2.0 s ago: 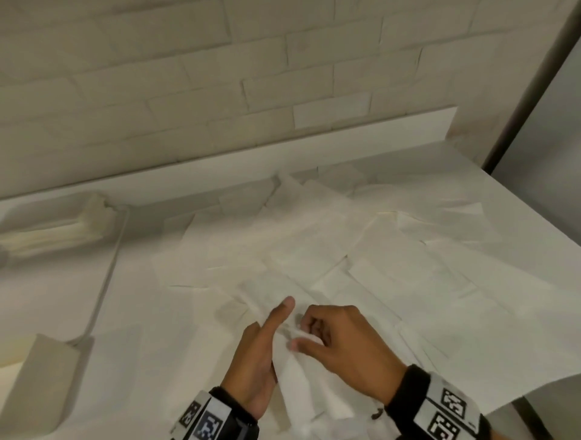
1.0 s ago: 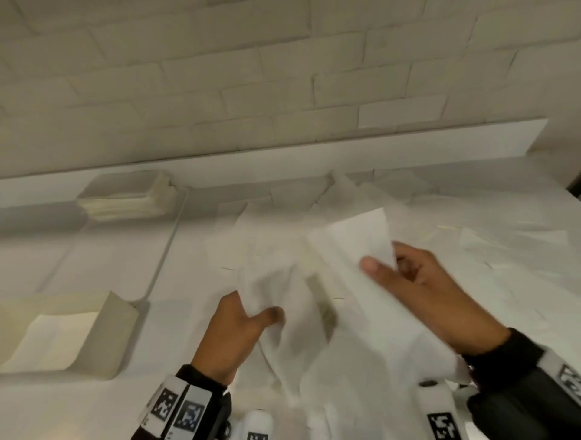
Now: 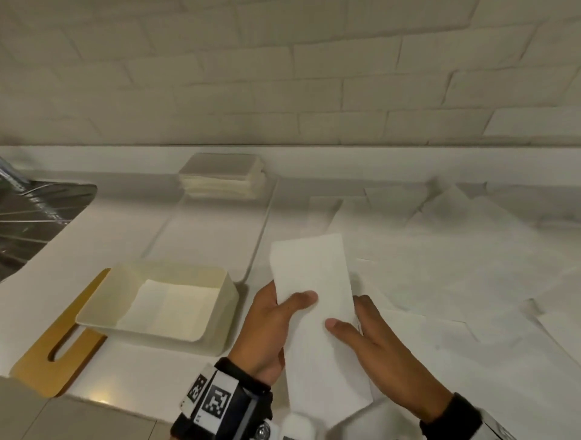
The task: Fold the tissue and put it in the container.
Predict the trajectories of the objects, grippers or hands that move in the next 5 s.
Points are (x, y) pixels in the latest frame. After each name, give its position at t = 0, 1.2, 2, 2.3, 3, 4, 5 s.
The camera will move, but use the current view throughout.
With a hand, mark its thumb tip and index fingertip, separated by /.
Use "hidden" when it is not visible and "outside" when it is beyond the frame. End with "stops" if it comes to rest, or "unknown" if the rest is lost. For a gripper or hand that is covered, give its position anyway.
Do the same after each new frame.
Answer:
white tissue sheets: (318, 322) (308, 269) (155, 301) (161, 313) (171, 309) stops
white tissue sheets: hidden hidden hidden hidden hidden (573, 318) (444, 361)
left hand: (319, 297)/(319, 278) (306, 277)/(308, 263) (113, 299)/(111, 251) (118, 313)/(121, 289) (354, 392)/(362, 380) (371, 356)/(351, 345) (404, 405)/(410, 314)
right hand: (332, 313)/(327, 296) (325, 295)/(314, 277) (193, 289)/(173, 270) (201, 298)/(178, 278) (431, 383)/(400, 345) (567, 299)/(565, 297) (461, 332)/(435, 308)

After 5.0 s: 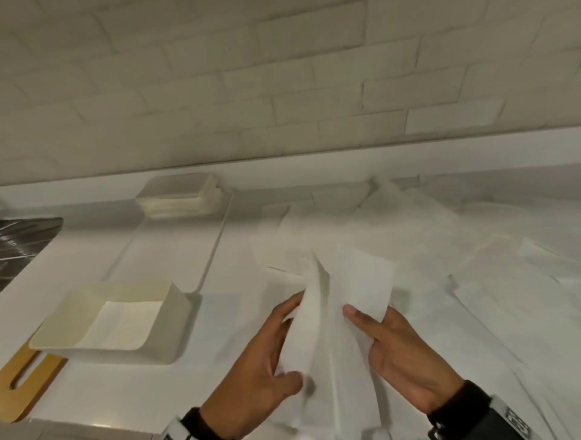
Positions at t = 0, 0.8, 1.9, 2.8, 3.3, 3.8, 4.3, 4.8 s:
white tissue sheets: (338, 336) (208, 264) (213, 265) (212, 281) (220, 276) (217, 281) outside (59, 324)
left hand: (306, 379)/(310, 299) (221, 286)/(216, 263) (227, 292)/(214, 270) (227, 289)/(221, 269) (235, 289)/(231, 270) (240, 298)/(238, 282) outside (72, 321)/(75, 289)
right hand: (349, 308)/(336, 291) (251, 277)/(249, 256) (259, 295)/(246, 281) (257, 288)/(247, 275) (260, 297)/(248, 283) (264, 317)/(251, 298) (121, 272)/(111, 253) (137, 317)/(132, 293)

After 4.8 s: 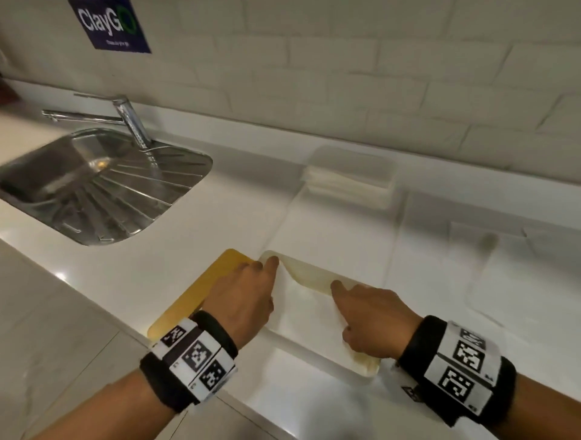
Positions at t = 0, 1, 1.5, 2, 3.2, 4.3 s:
white tissue sheets: (307, 316) hidden hidden (325, 326) stops

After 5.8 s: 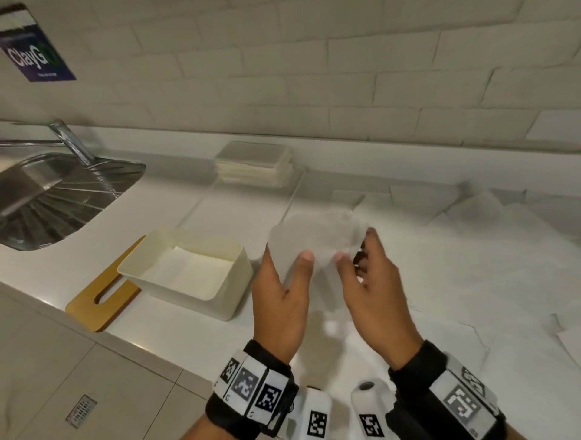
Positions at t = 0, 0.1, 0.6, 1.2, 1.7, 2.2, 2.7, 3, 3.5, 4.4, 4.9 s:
white tissue sheets: (318, 254) (320, 243) (316, 272) (317, 257) (315, 277) (316, 270) (249, 250) (127, 206) (170, 266) (196, 275) (191, 272)
left hand: (306, 254)/(301, 234) (311, 256)/(306, 236) (303, 283)/(310, 290) (308, 265)/(306, 250) (305, 284)/(315, 273) (302, 275)/(311, 267) (242, 256)/(251, 250) (99, 203)/(87, 180) (154, 257)/(154, 217) (177, 268)/(175, 263) (413, 370)/(385, 348)
right hand: (341, 251)/(338, 244) (346, 243)/(343, 234) (342, 247)/(319, 248) (333, 275)/(322, 253) (334, 275)/(321, 263) (332, 278)/(326, 249) (283, 277)/(281, 252) (182, 225)/(168, 203) (217, 273)/(207, 253) (283, 229)/(272, 215) outside

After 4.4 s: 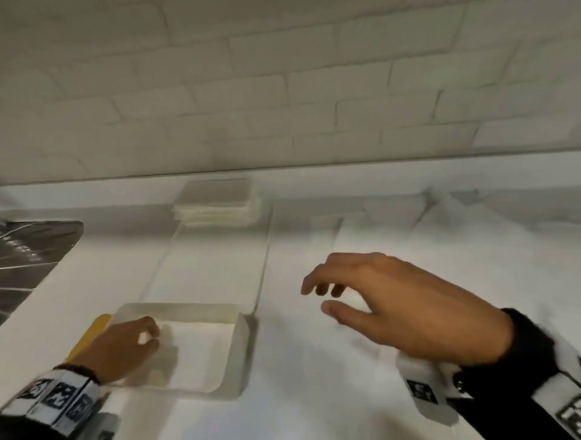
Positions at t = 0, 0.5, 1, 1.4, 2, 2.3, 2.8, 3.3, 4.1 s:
white tissue sheets: hidden outside (544, 421) (572, 409) outside (469, 374) (309, 325) (327, 339) (342, 370)
left hand: (160, 351)/(156, 344) (456, 405)/(419, 385) (404, 381)/(387, 374) (384, 354)/(396, 376) (466, 328)/(469, 320) (414, 358)/(420, 323) (310, 336)/(302, 312) (316, 343)/(315, 320) (331, 333)/(343, 315)
right hand: (317, 304)/(296, 287) outside outside outside outside (432, 278)/(424, 269) (332, 324)/(334, 310) (358, 346)/(362, 311) (349, 323)/(344, 300)

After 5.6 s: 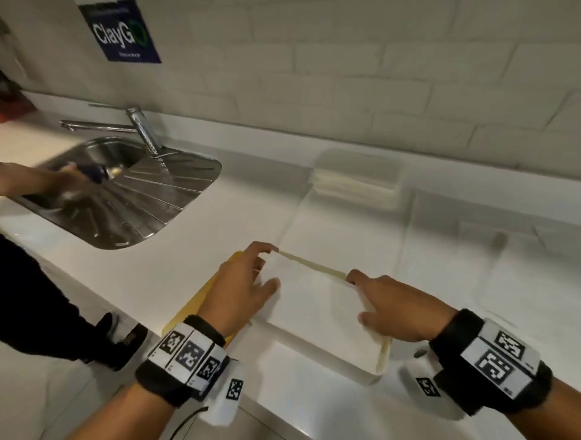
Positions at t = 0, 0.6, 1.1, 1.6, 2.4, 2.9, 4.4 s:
white tissue sheets: (316, 308) (319, 321) (323, 317) (323, 317) (323, 317) (323, 317) hidden
left hand: (277, 279)/(276, 249) (296, 309)/(297, 289) (316, 301)/(323, 283) outside outside/(568, 411) (519, 393)/(510, 371) outside
right hand: (357, 311)/(343, 286) (371, 317)/(359, 323) (402, 310)/(379, 300) outside outside outside outside

